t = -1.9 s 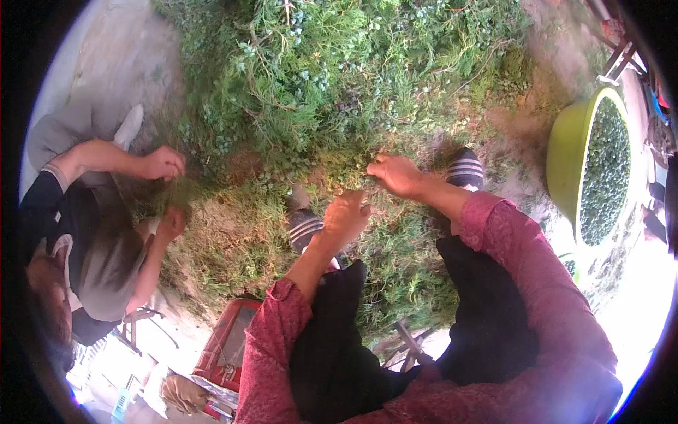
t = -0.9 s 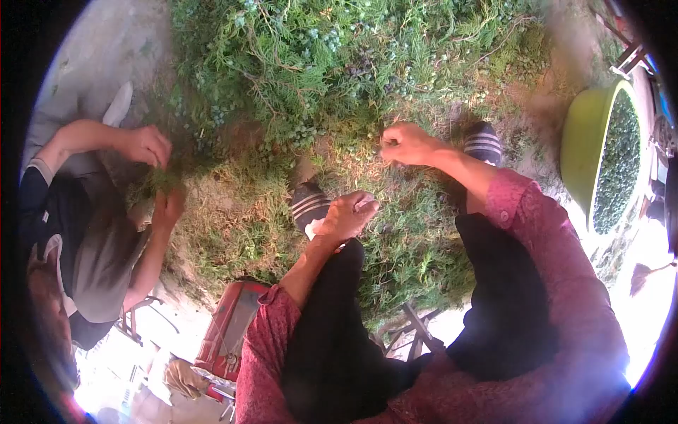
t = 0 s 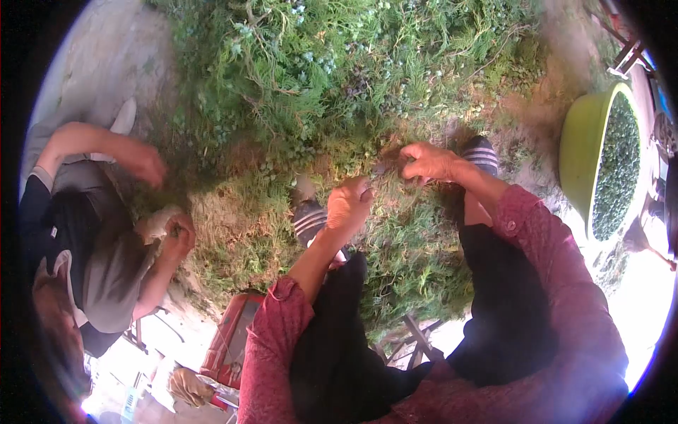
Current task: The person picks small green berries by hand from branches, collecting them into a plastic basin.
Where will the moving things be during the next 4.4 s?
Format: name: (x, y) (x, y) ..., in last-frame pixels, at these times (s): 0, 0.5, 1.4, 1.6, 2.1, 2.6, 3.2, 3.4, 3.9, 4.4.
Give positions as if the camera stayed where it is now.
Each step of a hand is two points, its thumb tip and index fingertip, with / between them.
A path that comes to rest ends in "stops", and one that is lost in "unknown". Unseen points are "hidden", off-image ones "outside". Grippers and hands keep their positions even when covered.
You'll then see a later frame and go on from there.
handful of small green berries: (408, 161) (411, 156) (417, 147) (411, 165) (411, 167) (411, 168) (393, 159) (387, 156) (390, 158) (393, 161)
left hand: (370, 190)/(368, 185) (370, 182)/(373, 172) (382, 173)/(379, 172) (412, 172)/(407, 162) (361, 186)/(354, 183) (377, 162)/(368, 148) (371, 165)/(365, 159) (361, 168)/(358, 164) (347, 174)/(346, 169) (363, 171)/(359, 162)
right hand: (403, 174)/(401, 171) (384, 147)/(387, 138) (410, 156)/(411, 154) (402, 149)/(397, 156) (401, 191)/(403, 185) (401, 183)/(405, 184) (378, 163)/(379, 155) (387, 168)/(389, 160) (376, 161)/(377, 158) (376, 151)/(374, 157)

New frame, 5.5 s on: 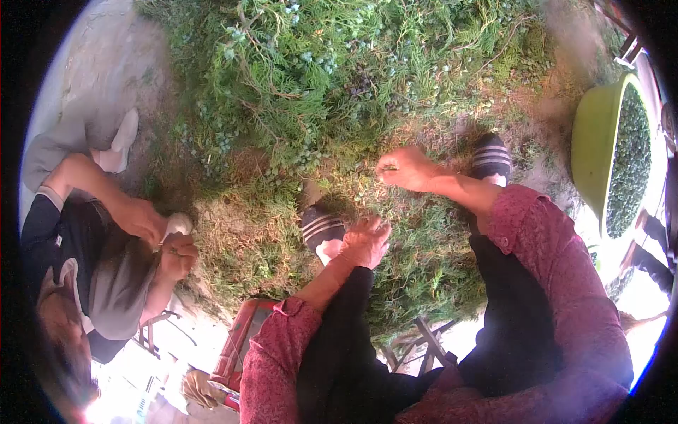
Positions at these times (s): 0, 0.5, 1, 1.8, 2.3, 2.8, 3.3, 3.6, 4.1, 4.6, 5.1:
handful of small green berries: (390, 166) (422, 168) (465, 172) (506, 187) (485, 178) (463, 187) (440, 218) (439, 215) (436, 210) (427, 206) (433, 201)
left hand: (383, 244)/(385, 223) (364, 221)/(359, 210) (353, 213)/(347, 201) (323, 205)/(317, 194) (346, 209)/(343, 204) (363, 195)/(354, 193) (381, 213)/(372, 199) (357, 202)/(350, 195) (372, 192)/(363, 186) (416, 210)/(411, 195) (360, 182)/(354, 176)
right hand: (378, 179)/(381, 176) (381, 176)/(383, 172) (460, 174)/(450, 175) (509, 169)/(497, 186) (490, 155)/(469, 168) (456, 172)/(445, 183) (422, 210)/(423, 217) (420, 208)/(425, 217) (420, 199)/(422, 208) (417, 189)/(412, 198) (417, 190)/(418, 197)

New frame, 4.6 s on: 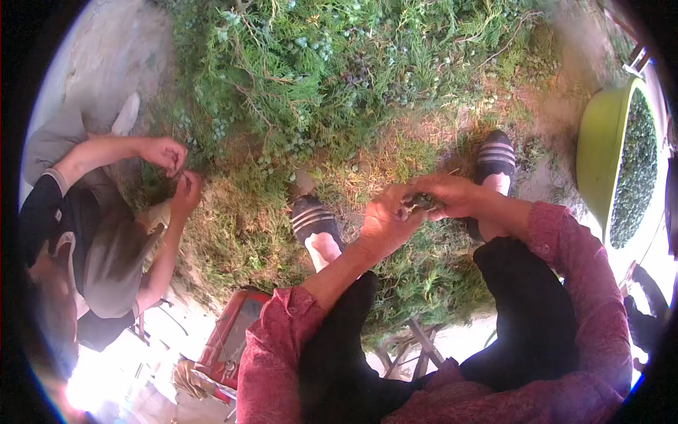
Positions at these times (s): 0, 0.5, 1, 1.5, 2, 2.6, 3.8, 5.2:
handful of small green berries: (422, 201) (429, 197) (431, 194) (421, 195) (428, 200) (411, 198) (416, 206) (418, 185)
left hand: (410, 205)/(405, 189) (354, 174)/(347, 167) (364, 164)/(356, 154) (406, 200)/(398, 187) (357, 208)/(348, 202) (391, 211)/(389, 201) (332, 179)/(318, 164) (369, 183)/(364, 173)
right hand: (411, 182)/(406, 192) (412, 184)/(413, 191) (415, 180)/(414, 189) (410, 173)/(407, 185) (409, 189)/(415, 192) (398, 182)/(397, 192) (399, 196)/(403, 206) (401, 176)/(401, 177)

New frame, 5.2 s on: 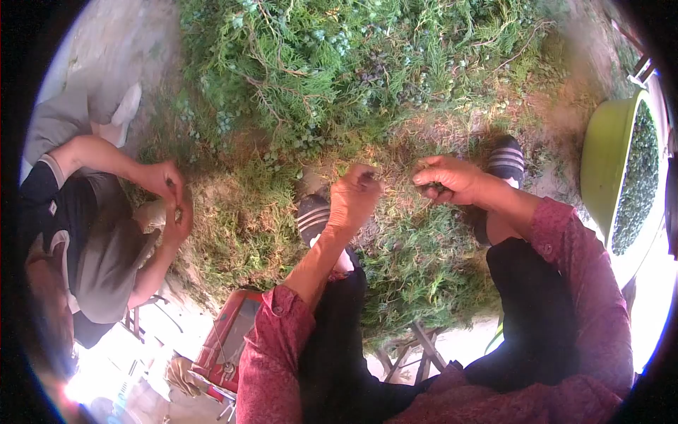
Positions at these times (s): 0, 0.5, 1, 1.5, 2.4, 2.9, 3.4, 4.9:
handful of small green berries: (432, 188) (433, 188) (428, 197) (433, 139) (481, 241) outside outside outside
left hand: (381, 184)/(376, 173) (372, 167)/(364, 159) (320, 180)/(315, 171) (303, 180)/(294, 173) (282, 255)/(275, 244) unknown
right hand: (416, 178)/(414, 179) (416, 178)/(416, 182) (414, 187)/(411, 197) (420, 150)/(424, 146) (455, 226)/(449, 221) outside outside outside

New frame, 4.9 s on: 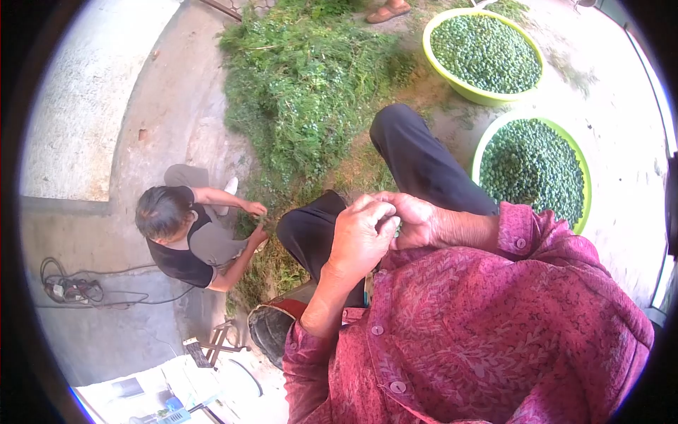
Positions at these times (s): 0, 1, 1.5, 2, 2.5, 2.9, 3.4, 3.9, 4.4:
handful of small green berries: (396, 228) (405, 182) hidden hidden hidden hidden hidden hidden hidden
small green leafy sprig: hidden (333, 218) (326, 210) (314, 201) (265, 171) (302, 152) hidden hidden hidden
left hand: (391, 221)/(391, 210) (322, 217)/(324, 213) (314, 208)/(316, 207) (302, 201)/(303, 199) (255, 172)/(258, 171) (298, 154)/(298, 152) (348, 170)/(349, 169) (351, 174)/(351, 175) (358, 194)/(359, 196)
right hand: (370, 199)/(361, 208) (403, 163)/(395, 173) (564, 157)/(562, 163) (512, 124)/(518, 123) (439, 109)/(441, 104) (386, 114)/(388, 109) (347, 145)/(339, 139) (360, 147)/(358, 144) (361, 146)/(360, 143)

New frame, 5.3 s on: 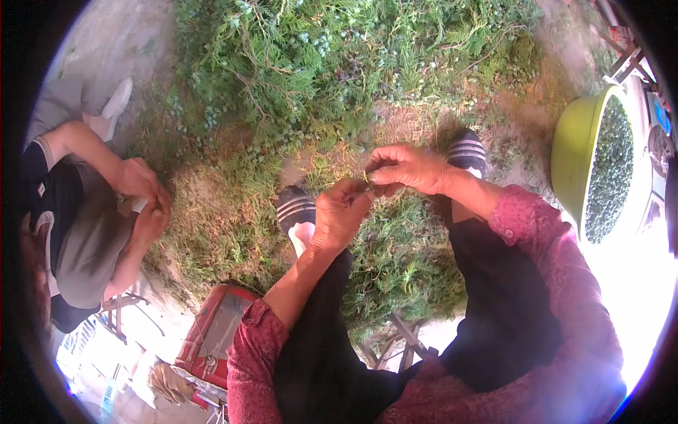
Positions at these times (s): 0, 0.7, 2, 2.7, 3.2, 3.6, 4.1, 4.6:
handful of small green berries: (373, 180) (365, 183) (388, 186) (404, 112) (395, 111) (388, 110) (425, 130) (400, 118)
left hand: (370, 195)/(369, 188) (371, 197)/(367, 185) (381, 190)/(379, 183) (368, 213)/(367, 209) (363, 218)/(359, 215) stops
right hand: (373, 177)/(369, 175) (367, 170)/(358, 170) (381, 156)/(365, 173) (395, 123)/(399, 116) (404, 108)/(402, 105) (382, 120)/(382, 110) (423, 119)/(415, 122) (390, 129)/(398, 119)

